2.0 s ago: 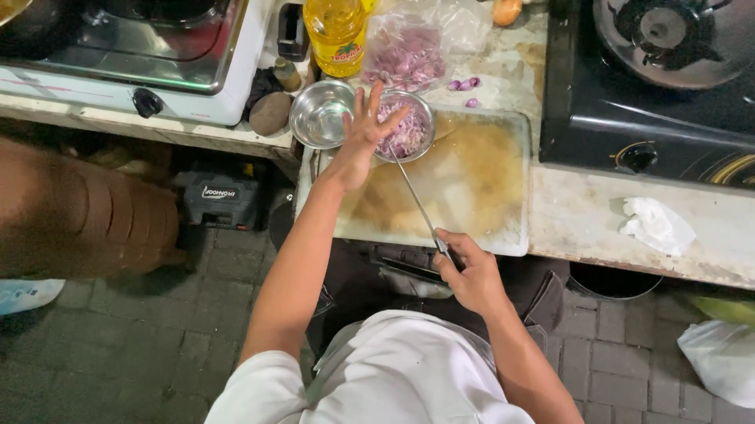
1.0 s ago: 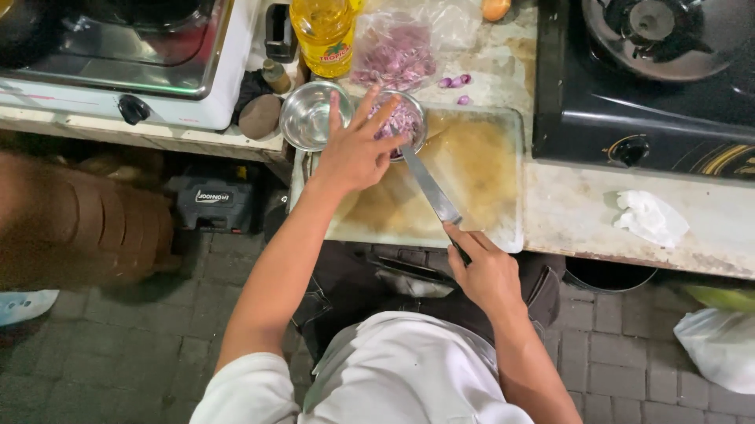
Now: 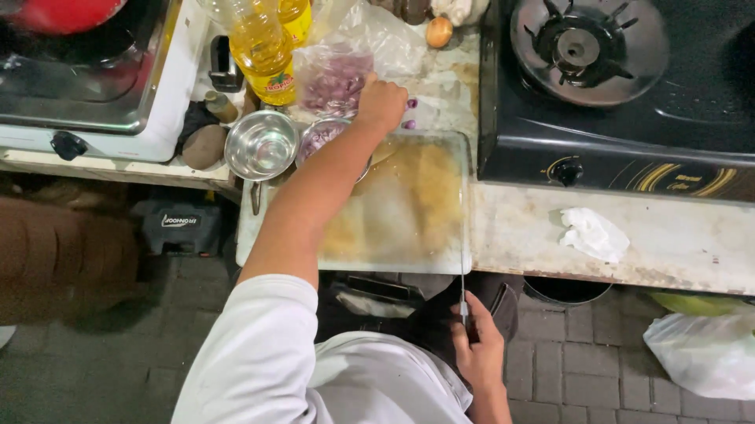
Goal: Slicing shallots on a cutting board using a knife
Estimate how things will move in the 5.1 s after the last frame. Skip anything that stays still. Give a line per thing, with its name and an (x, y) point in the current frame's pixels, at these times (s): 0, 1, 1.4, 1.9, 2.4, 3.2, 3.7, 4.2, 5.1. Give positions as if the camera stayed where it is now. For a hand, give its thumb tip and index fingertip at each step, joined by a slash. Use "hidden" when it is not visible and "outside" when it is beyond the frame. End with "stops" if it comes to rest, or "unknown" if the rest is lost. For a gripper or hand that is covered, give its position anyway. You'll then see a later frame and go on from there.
chef's knife with black handle: (462, 277) (430, 221) (436, 233) (425, 218) (418, 210) (416, 207) (420, 215) (413, 207) (412, 210)
left hand: (385, 106)/(395, 112) (419, 262)/(421, 260) (412, 228)/(416, 228) (422, 239)/(425, 241) (416, 238)/(421, 239) (413, 238)/(419, 240) (414, 235)/(417, 238) stops
right hand: (460, 323)/(465, 296) (424, 270)/(438, 241) (438, 278)/(449, 243) (442, 269)/(434, 234) (432, 265)/(430, 229) (430, 260)/(428, 226) (436, 266)/(432, 229) (433, 253)/(427, 221) (429, 262)/(425, 226)

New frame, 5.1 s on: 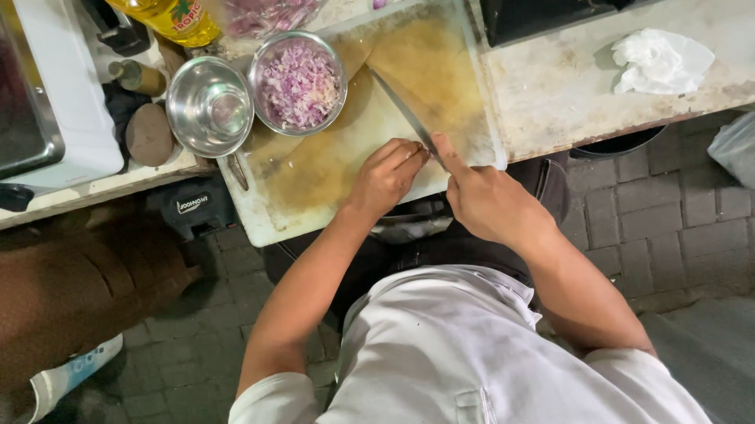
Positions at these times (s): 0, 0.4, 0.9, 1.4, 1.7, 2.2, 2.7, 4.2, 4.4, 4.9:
chef's knife with black handle: (418, 126) (414, 118) (418, 129) (413, 124) (407, 115) (416, 134) (414, 128) (413, 130) (406, 123) (423, 112)
right hand: (457, 183)/(439, 139) (450, 171)/(435, 129) (456, 189)/(439, 142) (453, 182)/(434, 135) (443, 175)/(428, 128) (456, 188)/(436, 145) (452, 179)/(436, 138) (451, 181)/(432, 136) (445, 180)/(426, 133) (452, 172)/(442, 114)

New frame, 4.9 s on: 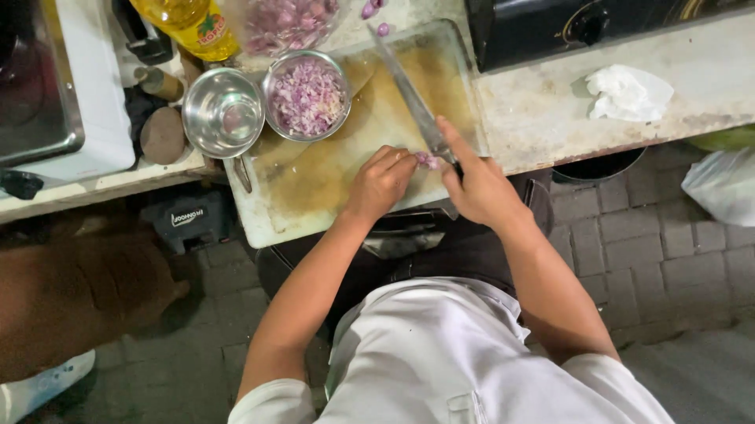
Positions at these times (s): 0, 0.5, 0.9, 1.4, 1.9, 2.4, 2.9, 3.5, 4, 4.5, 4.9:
chef's knife with black handle: (422, 118) (435, 143) (454, 156) (443, 155) (434, 154) (426, 151) (416, 148) (421, 133) (437, 135) (452, 144) (435, 165)
left hand: (414, 158)/(419, 163) (413, 160)/(422, 161) (425, 162)/(423, 158) (431, 175)/(436, 166) (435, 166)/(427, 167) (424, 164)/(421, 157) (424, 167)/(421, 171) (421, 165)/(417, 157) (421, 164)/(416, 152) (427, 165)/(421, 158) (423, 163)/(420, 162)
right hand: (448, 172)/(439, 121) (468, 191)/(468, 168) (478, 201)/(475, 182) (464, 202)/(462, 180) (457, 197)/(453, 177) (445, 189)/(445, 167) (440, 195)/(441, 174) (445, 182)/(439, 155) (450, 176)/(438, 174) (468, 184)/(466, 160) (452, 210)/(447, 181)

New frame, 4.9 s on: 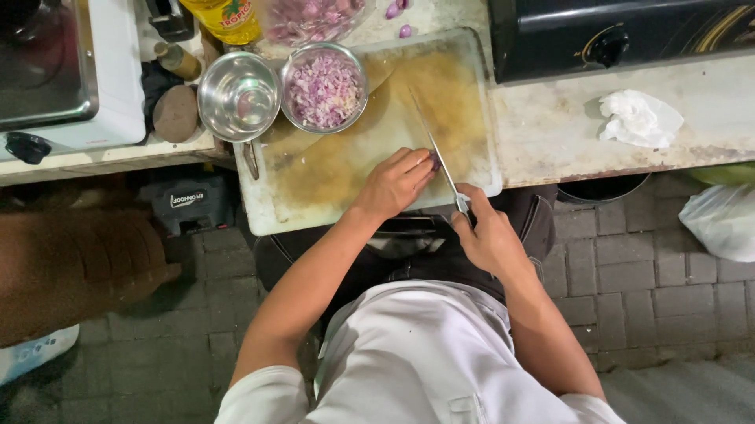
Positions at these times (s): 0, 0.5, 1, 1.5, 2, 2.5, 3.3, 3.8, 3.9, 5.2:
chef's knife with black handle: (446, 172) (445, 173) (447, 163) (446, 170) (434, 148) (439, 159) (431, 149) (429, 146) (427, 139) (428, 139)
right hand: (459, 218)/(457, 188) (459, 218)/(456, 190) (466, 206)/(461, 182) (475, 227)/(463, 187) (459, 199)/(452, 162) (463, 210)/(455, 163) (455, 189)/(444, 149) (449, 204)/(441, 158) (445, 194)/(436, 151) (446, 184)/(441, 136)

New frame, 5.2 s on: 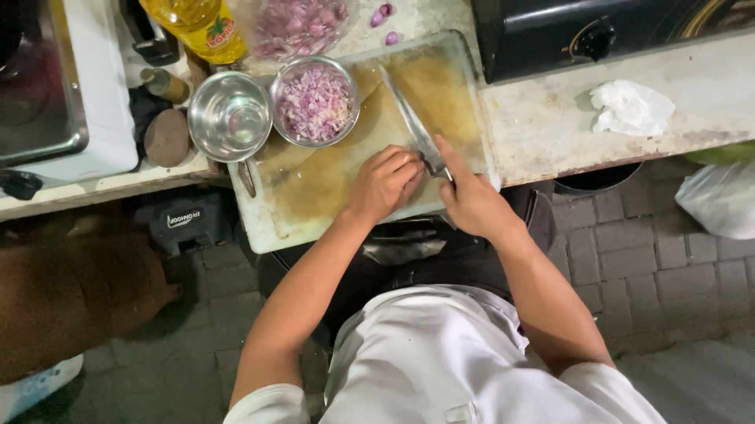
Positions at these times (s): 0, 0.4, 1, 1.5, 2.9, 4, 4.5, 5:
chef's knife with black handle: (425, 144) (433, 155) (486, 198) (498, 202) (413, 196) (455, 170) (503, 169) (482, 142)
left hand: (421, 166)/(417, 175) (408, 167)/(417, 158) (426, 176)/(450, 160) (426, 146)/(423, 127) (217, 85)/(256, 18) (329, 96)/(316, 97) (408, 139)/(410, 141) (358, 115)/(358, 121)
right hand: (446, 187)/(437, 140) (464, 205)/(471, 178) (512, 249)/(533, 224) (523, 237)/(514, 214) (443, 238)/(438, 225) (473, 214)/(474, 201) (512, 215)/(514, 196) (497, 183)/(492, 162)

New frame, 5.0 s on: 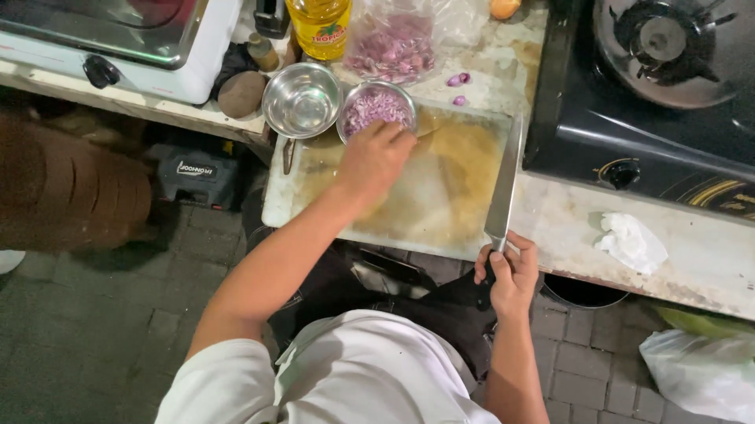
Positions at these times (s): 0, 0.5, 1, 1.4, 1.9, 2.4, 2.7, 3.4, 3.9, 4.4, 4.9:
chef's knife with black handle: (500, 212) (493, 178) (498, 178) (499, 179) (499, 181) (497, 208) (486, 231) (478, 246) (473, 198) (473, 208) (471, 191)
peeled purple shallot: (454, 80) (457, 103) (460, 130) (429, 187) (433, 191) (455, 205) (469, 214) (471, 210) hidden hidden hidden
left hand: (409, 144)/(406, 149) (450, 83)/(458, 76) (463, 131)/(467, 127) (432, 189)/(436, 184) (438, 195)/(438, 189) (463, 219)/(467, 218) (472, 211)/(470, 218) (470, 205)/(474, 212) (474, 205)/(479, 210) (475, 203)/(476, 209) (477, 200)/(479, 206)
right hand: (499, 252)/(501, 233) (482, 224)/(491, 211) (484, 226)/(497, 208) (486, 219)/(500, 201) (486, 222)/(499, 202) (504, 259)/(510, 234) (488, 273)/(495, 239) (480, 295)/(490, 257) (480, 246)/(483, 208) (480, 257)/(483, 223) (481, 241)/(483, 204)

